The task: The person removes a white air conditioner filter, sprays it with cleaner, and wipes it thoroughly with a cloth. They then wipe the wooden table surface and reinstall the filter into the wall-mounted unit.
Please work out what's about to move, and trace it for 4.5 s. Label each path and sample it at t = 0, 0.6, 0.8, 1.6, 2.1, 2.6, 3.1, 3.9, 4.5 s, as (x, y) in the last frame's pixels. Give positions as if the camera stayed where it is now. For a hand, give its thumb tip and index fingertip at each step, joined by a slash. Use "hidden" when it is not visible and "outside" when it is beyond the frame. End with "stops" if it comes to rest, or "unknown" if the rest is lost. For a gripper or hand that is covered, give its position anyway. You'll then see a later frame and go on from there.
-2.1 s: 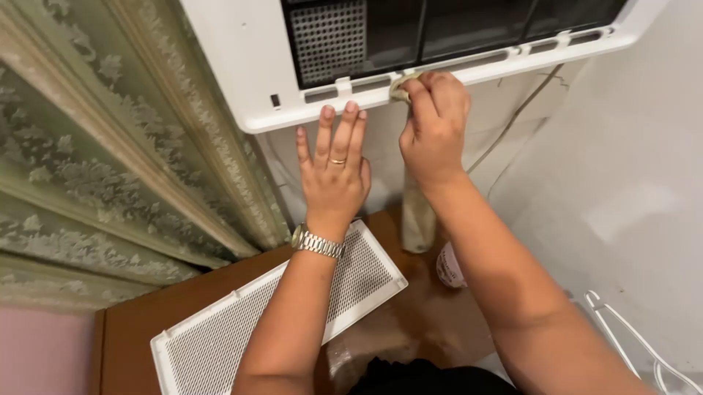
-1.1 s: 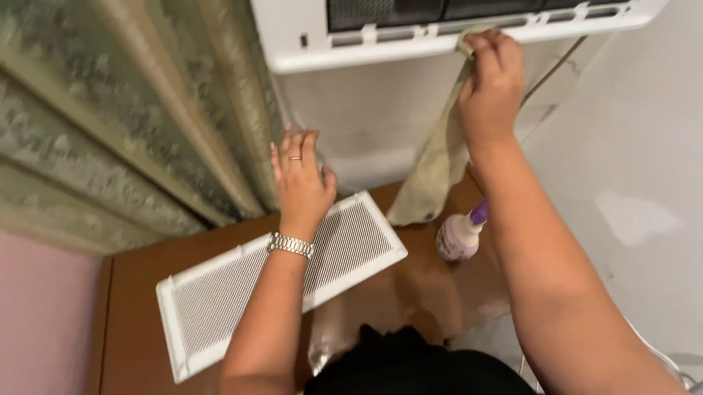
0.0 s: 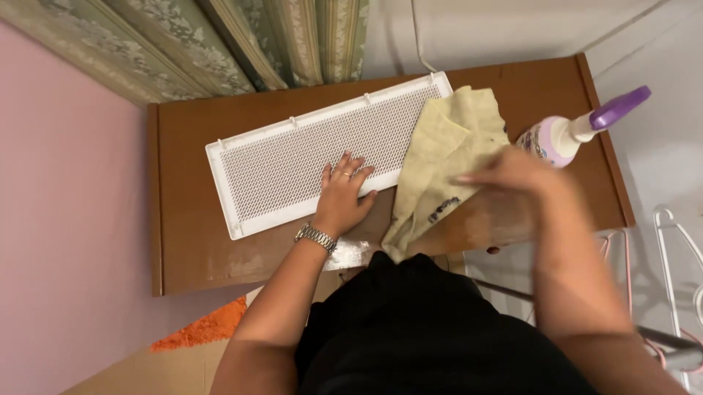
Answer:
pale yellow-green cloth: (448, 159) (448, 159) (448, 159) (448, 159) (448, 159) (447, 164) (458, 193) (428, 185) (444, 177)
spray bottle with purple trigger: (562, 138) (533, 113) (416, 141) (410, 150) (481, 171) (481, 184) (482, 188) (354, 194) (343, 177)
left hand: (375, 194)/(373, 169) (362, 175)/(356, 151) (301, 172)/(286, 148) (272, 177)/(258, 158) (374, 155)/(371, 131) (431, 189)/(434, 180) (436, 228)/(446, 230) (359, 233)/(361, 220) (334, 216)/(336, 208)
right hand: (455, 182)/(485, 184) (524, 108)/(544, 59) (381, 162)/(358, 130) (356, 168)/(348, 148) (452, 154)/(445, 134) (453, 173)/(443, 147) (459, 198)/(442, 183) (315, 218)/(293, 208) (297, 198)/(274, 174)

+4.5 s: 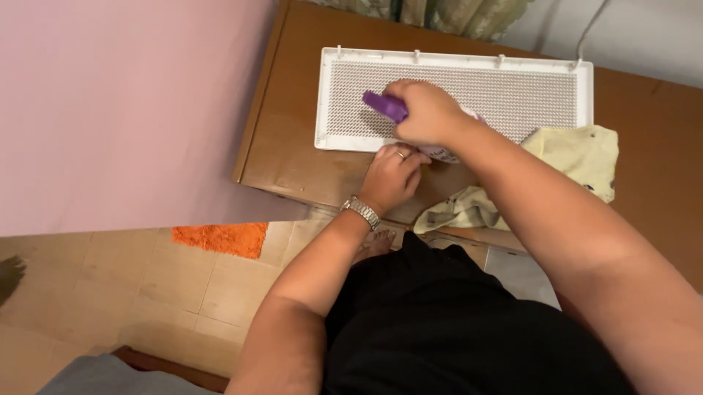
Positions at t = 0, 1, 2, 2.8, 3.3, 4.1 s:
pale yellow-green cloth: (555, 165) (519, 206) (614, 183) (504, 149) (410, 120) (405, 108)
spray bottle with purple trigger: (439, 134) (599, 205) (637, 148) (648, 157) stops
left hand: (419, 167)/(425, 159) (570, 238)/(596, 242) (610, 165)/(578, 172) (335, 111)/(315, 88) (329, 158)/(328, 143) (329, 158)/(328, 138)
right hand: (402, 132)/(386, 103) (625, 176)/(616, 159) (701, 106)/outside (521, 95)/(530, 88) (340, 100)/(335, 86) (342, 116)/(333, 102)

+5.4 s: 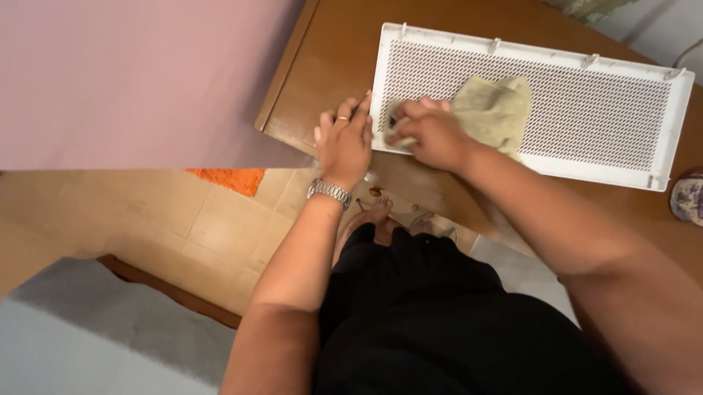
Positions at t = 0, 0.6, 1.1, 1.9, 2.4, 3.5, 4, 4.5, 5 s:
white mesh air conditioner filter: (529, 106) (531, 112) (533, 114) (531, 121) (534, 116) (521, 120) (531, 118) (527, 124) (526, 122)
pale yellow-green cloth: (483, 112) (478, 108) (488, 105) (477, 123) (572, 106) (439, 145) (394, 134) (445, 141) (459, 132)
left hand: (367, 120)/(372, 96) (366, 121)/(371, 95) (366, 120)/(370, 93) (371, 122)/(375, 95) (372, 122)/(374, 100) (496, 168)/(489, 175) (428, 108)/(420, 112) (516, 184)/(494, 193) (524, 179)/(517, 178)
right hand: (413, 147)/(399, 145) (405, 151)/(387, 146) (422, 153)/(408, 149) (396, 153)/(383, 146) (514, 152)/(508, 164) (609, 180)/(627, 174) (613, 186)/(639, 169) (609, 187)/(642, 170) (601, 188)/(639, 171)

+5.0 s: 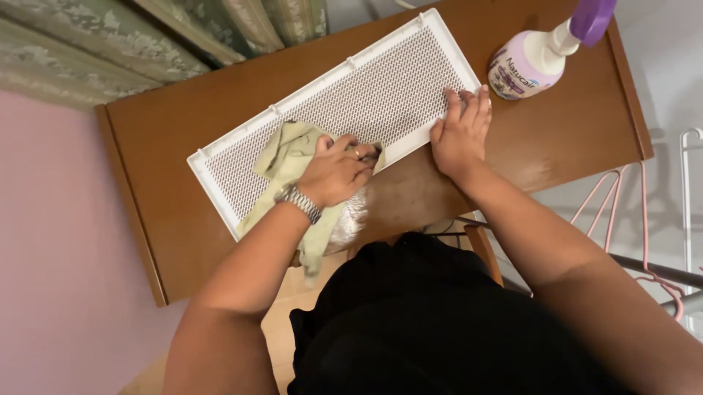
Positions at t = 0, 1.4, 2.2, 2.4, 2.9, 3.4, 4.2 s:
white mesh air conditioner filter: (338, 129) (319, 150) (323, 151) (322, 150) (312, 151) (307, 154) (287, 124)
pale yellow-green cloth: (294, 181) (350, 160) (353, 162) (351, 161) (345, 159) (348, 154) (337, 128)
left hand: (369, 172)/(371, 171) (443, 138)/(446, 129) (452, 136)/(459, 121) (450, 135)/(454, 120) (433, 121)/(437, 103) (432, 115)/(432, 92) (429, 57)/(406, 47)
right hand: (437, 124)/(448, 92) (469, 122)/(462, 97) (469, 122)/(460, 103) (468, 121)/(460, 102) (444, 123)/(449, 103) (444, 123)/(446, 110) (426, 138)/(432, 123)

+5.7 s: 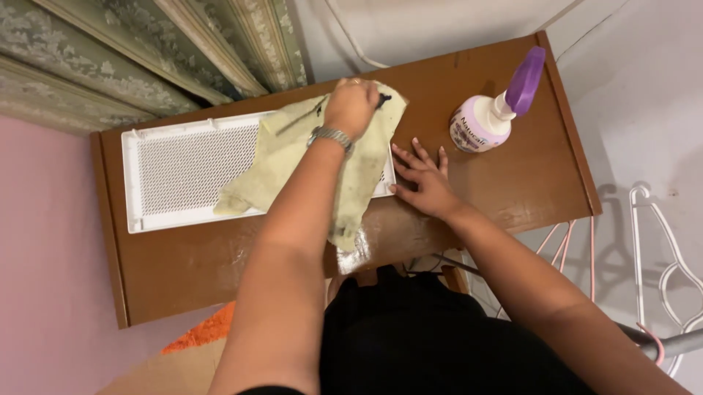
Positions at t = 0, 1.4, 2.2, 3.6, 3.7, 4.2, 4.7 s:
white mesh air conditioner filter: (258, 165) (258, 183) stops
pale yellow-green cloth: (308, 154) (319, 171) (299, 172) (281, 188) (285, 186) (285, 181) (294, 175)
left hand: (379, 85)/(372, 97) (311, 106)/(310, 90) (369, 149)/(358, 115) (332, 155)/(310, 135) (341, 153)/(321, 134) (351, 146)/(343, 132) (350, 111)/(350, 107)
right hand: (390, 188)/(387, 161) (398, 180)/(397, 154) (365, 151)/(372, 129) (364, 150)/(370, 122) stops

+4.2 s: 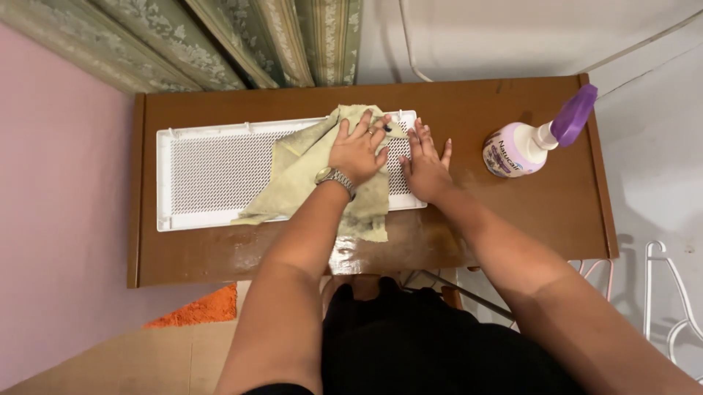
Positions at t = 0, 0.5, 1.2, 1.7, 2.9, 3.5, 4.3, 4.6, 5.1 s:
white mesh air conditioner filter: (289, 170) (288, 169) (292, 172) (293, 174) (297, 208) (294, 207) (285, 205) (286, 209) (276, 209)
pale yellow-green cloth: (316, 173) (323, 170) (329, 175) (320, 197) (436, 182) (445, 178) (407, 171) (407, 169) (410, 176)
left hand: (387, 151)/(381, 136) (388, 118)/(389, 114) (368, 115)/(365, 115) (322, 175)/(323, 172) (357, 225)/(329, 185) (351, 225)/(329, 188) (328, 225)/(314, 191) stops
right hand: (399, 156)/(408, 129) (401, 155)/(411, 128) (401, 158)/(411, 132) (401, 162)/(411, 132) (370, 176)/(362, 164) (383, 176)/(377, 169) (335, 175)/(323, 161) (338, 174)/(333, 160) (342, 176)/(353, 162)

